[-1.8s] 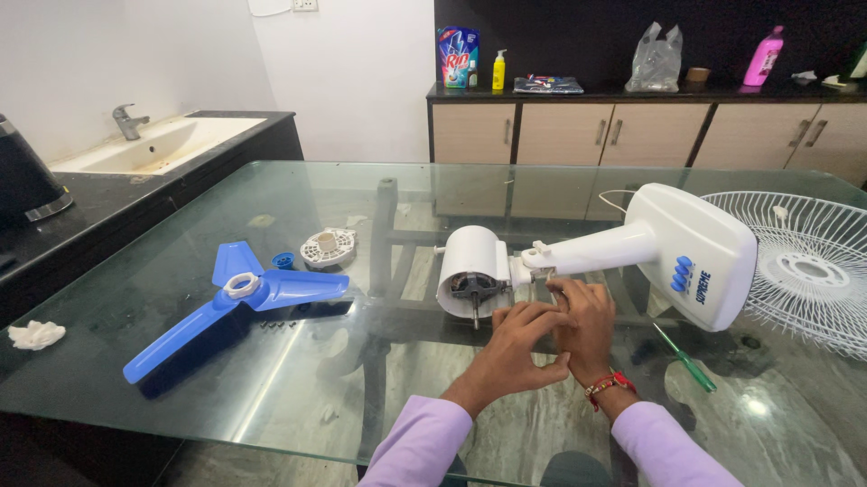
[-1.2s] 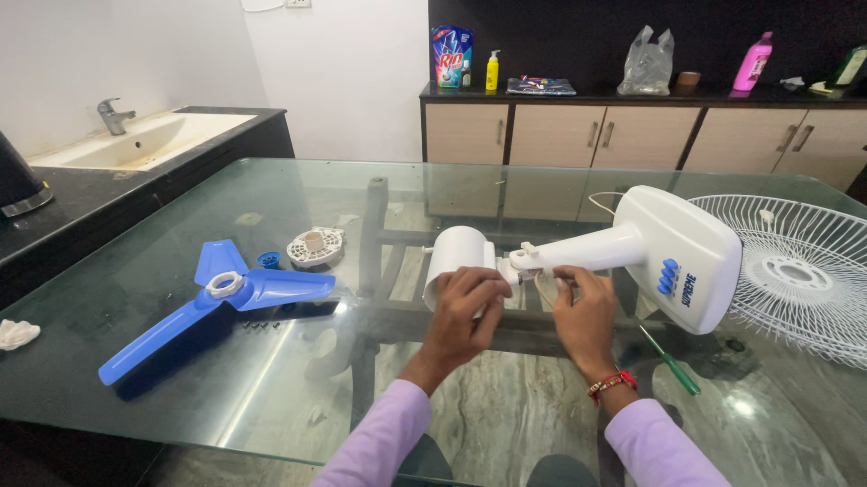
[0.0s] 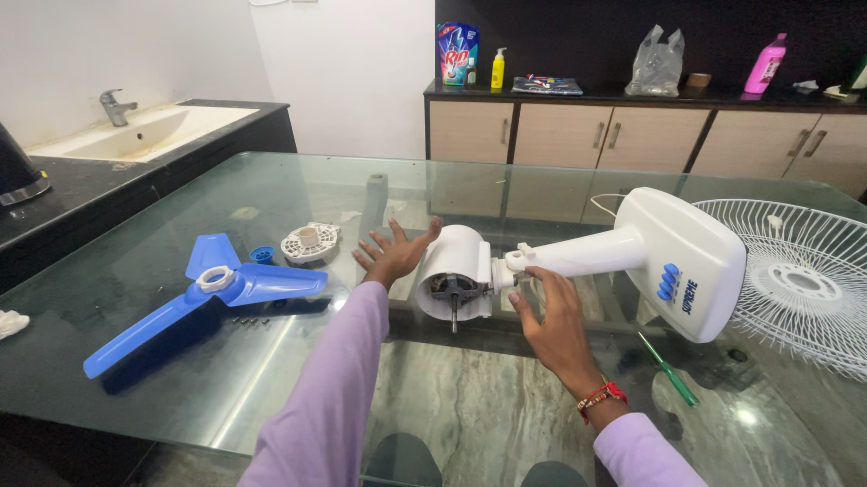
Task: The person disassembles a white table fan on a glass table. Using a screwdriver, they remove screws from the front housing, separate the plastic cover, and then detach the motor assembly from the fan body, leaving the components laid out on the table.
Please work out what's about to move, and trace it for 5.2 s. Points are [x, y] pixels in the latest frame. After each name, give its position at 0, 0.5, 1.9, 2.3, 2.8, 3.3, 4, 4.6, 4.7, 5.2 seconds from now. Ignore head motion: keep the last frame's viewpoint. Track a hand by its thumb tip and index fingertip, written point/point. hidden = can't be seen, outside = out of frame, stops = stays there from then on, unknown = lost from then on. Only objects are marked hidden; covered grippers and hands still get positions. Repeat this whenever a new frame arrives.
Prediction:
white cylindrical motor cover: [454, 262] [455, 263] [455, 267] [461, 265] [459, 268] [457, 270] [454, 274] [456, 279] stops
left hand: [441, 224]/[389, 219] [456, 224]/[446, 254] [448, 239]/[445, 263] [423, 227]/[407, 234] [472, 226]/[453, 246] [473, 232]/[448, 244] [454, 230]/[429, 249] [448, 234]/[436, 253] [446, 235]/[425, 259] [441, 237]/[427, 267]
right hand: [513, 296]/[527, 269] [515, 301]/[532, 268] [514, 263]/[509, 264] [512, 271]/[513, 268] [513, 269]/[513, 268] [510, 273]/[514, 272] [510, 275]/[514, 269] [515, 278]/[518, 278] stops

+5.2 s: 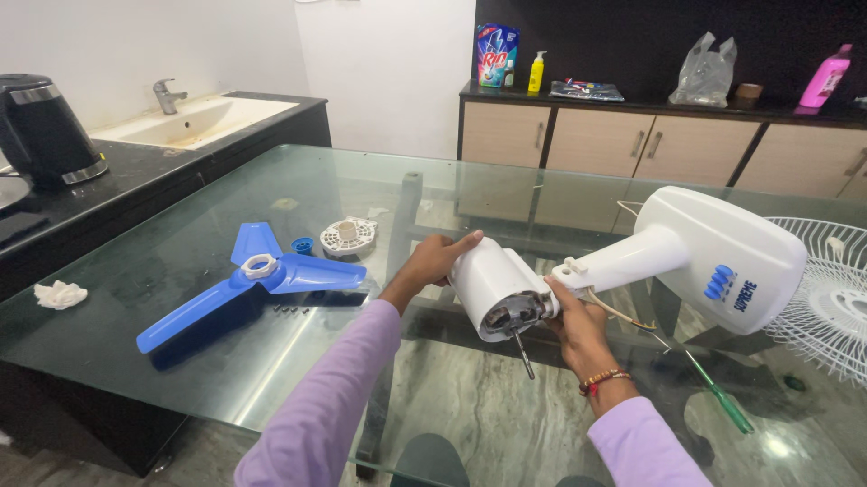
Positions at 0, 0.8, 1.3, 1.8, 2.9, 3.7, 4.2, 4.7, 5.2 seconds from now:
left hand: [479, 234]/[461, 264] [460, 266]/[469, 253] [461, 255]/[465, 251] [506, 257]/[462, 249] [493, 257]/[464, 235] [497, 318]/[455, 233] [500, 327]/[459, 245] stops

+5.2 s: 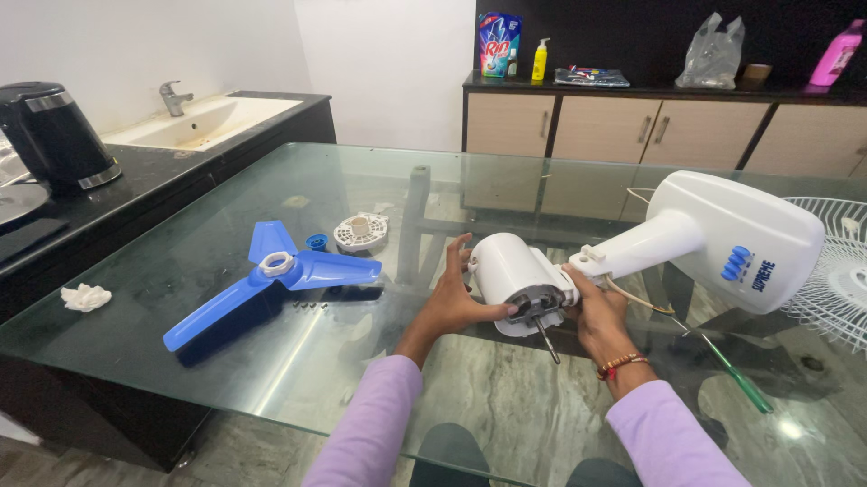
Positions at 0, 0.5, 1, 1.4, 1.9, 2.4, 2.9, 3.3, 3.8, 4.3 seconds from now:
white fan body with motor: [675, 235] [678, 230] [683, 239] [692, 241] [689, 240] [674, 235] stops
left hand: [511, 313]/[466, 233] [506, 305]/[468, 234] [502, 297]/[467, 228] [507, 298]/[469, 231] [479, 264]/[484, 245] [478, 272]/[486, 252] [476, 263]/[488, 251] [473, 256]/[489, 257] [462, 240]/[496, 246] [464, 240]/[495, 245]

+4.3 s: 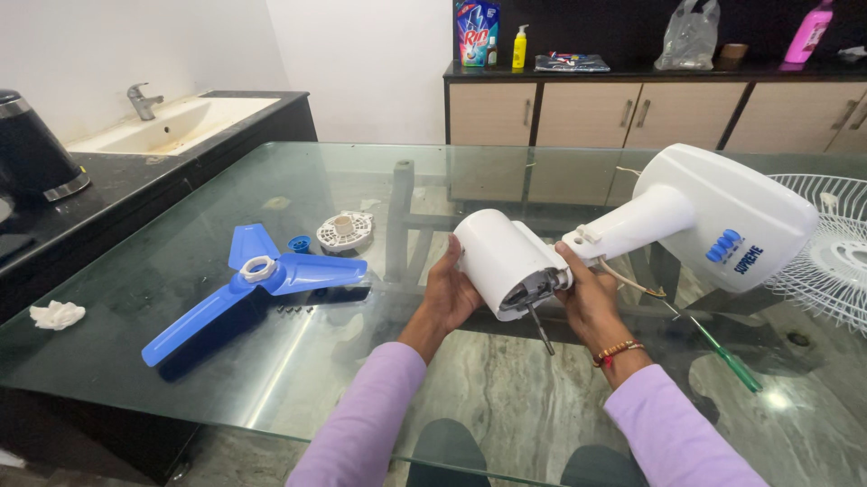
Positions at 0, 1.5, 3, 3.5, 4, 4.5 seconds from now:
white cylindrical motor cover: [507, 258] [490, 253] [488, 251] [482, 248] [473, 252] [472, 251]
white fan body with motor: [665, 212] [660, 218] [659, 218] [658, 219] [653, 225] [652, 229]
left hand: [449, 232]/[481, 237] [440, 232]/[458, 228] [438, 229]/[490, 242] [439, 229]/[477, 234] [430, 239]/[457, 244] [430, 239]/[457, 241]
right hand: [561, 249]/[565, 248] [548, 251]/[547, 252] [547, 250]/[550, 251] [543, 249]/[545, 250] [530, 255]/[532, 253] [529, 257]/[532, 255]

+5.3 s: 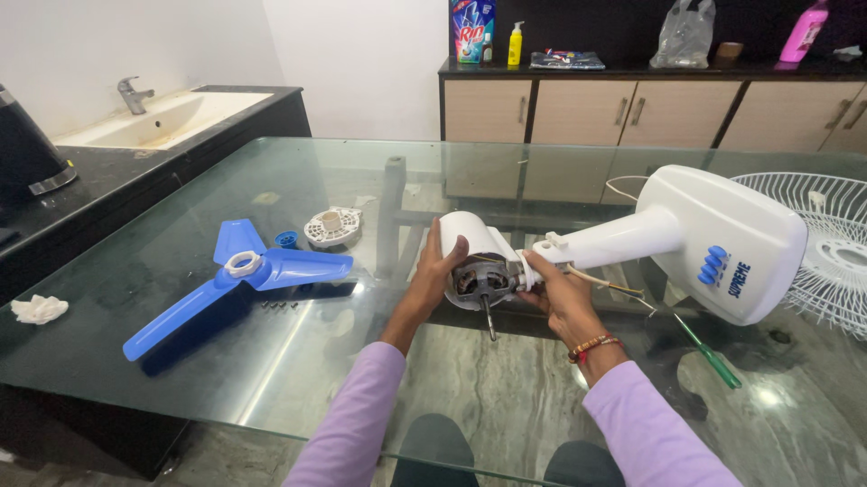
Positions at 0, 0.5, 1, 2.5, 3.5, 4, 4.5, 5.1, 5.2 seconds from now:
white cylindrical motor cover: [474, 245] [474, 242] [473, 242] [474, 246] [462, 248] [472, 237] [473, 232] [468, 219] [466, 218]
left hand: [463, 237]/[435, 219] [477, 259]/[465, 216] [469, 267]/[462, 220] [473, 270]/[462, 221] [445, 269]/[448, 222] [488, 259]/[444, 210] [507, 234]/[456, 199] [495, 218]/[440, 196] [495, 212]/[438, 196]
right hand: [528, 254]/[536, 253] [525, 255]/[532, 251] [525, 256]/[530, 254] [483, 299]/[484, 309] [493, 311]/[498, 318] [495, 295]/[489, 308] [492, 291]/[487, 304] [485, 293]/[484, 308] [485, 293]/[483, 308]

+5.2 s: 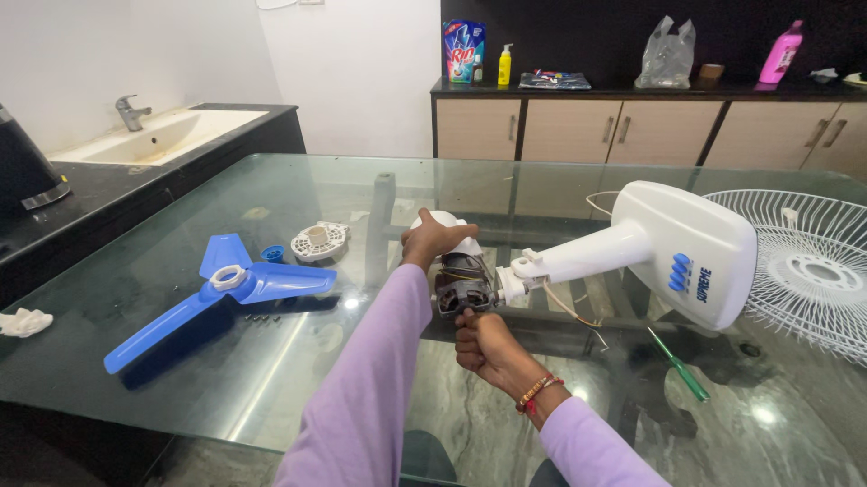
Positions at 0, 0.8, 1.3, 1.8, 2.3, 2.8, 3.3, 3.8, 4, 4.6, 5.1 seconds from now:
white cylindrical motor cover: [447, 234] [445, 237] [441, 234] [444, 240] [444, 240] [444, 240] [444, 240] [441, 240] [442, 239] [436, 232] [428, 234]
left hand: [476, 229]/[421, 213] [476, 226]/[423, 214] [462, 224]/[412, 208] [435, 200]/[396, 203] [399, 254]/[383, 235] [402, 265]/[412, 263] [409, 253]/[390, 243] [443, 221]/[428, 245] [452, 227]/[439, 243] [440, 214]/[423, 236] [414, 207]/[410, 237]
right hand: [465, 309]/[463, 323] [463, 309]/[456, 324] [462, 314]/[455, 330] [466, 314]/[457, 337] [477, 314]/[485, 344] [551, 250]/[545, 256] [599, 260]/[612, 267] [576, 269]/[561, 286] [572, 266]/[553, 279] [549, 267]/[544, 268] [553, 269]/[552, 267]

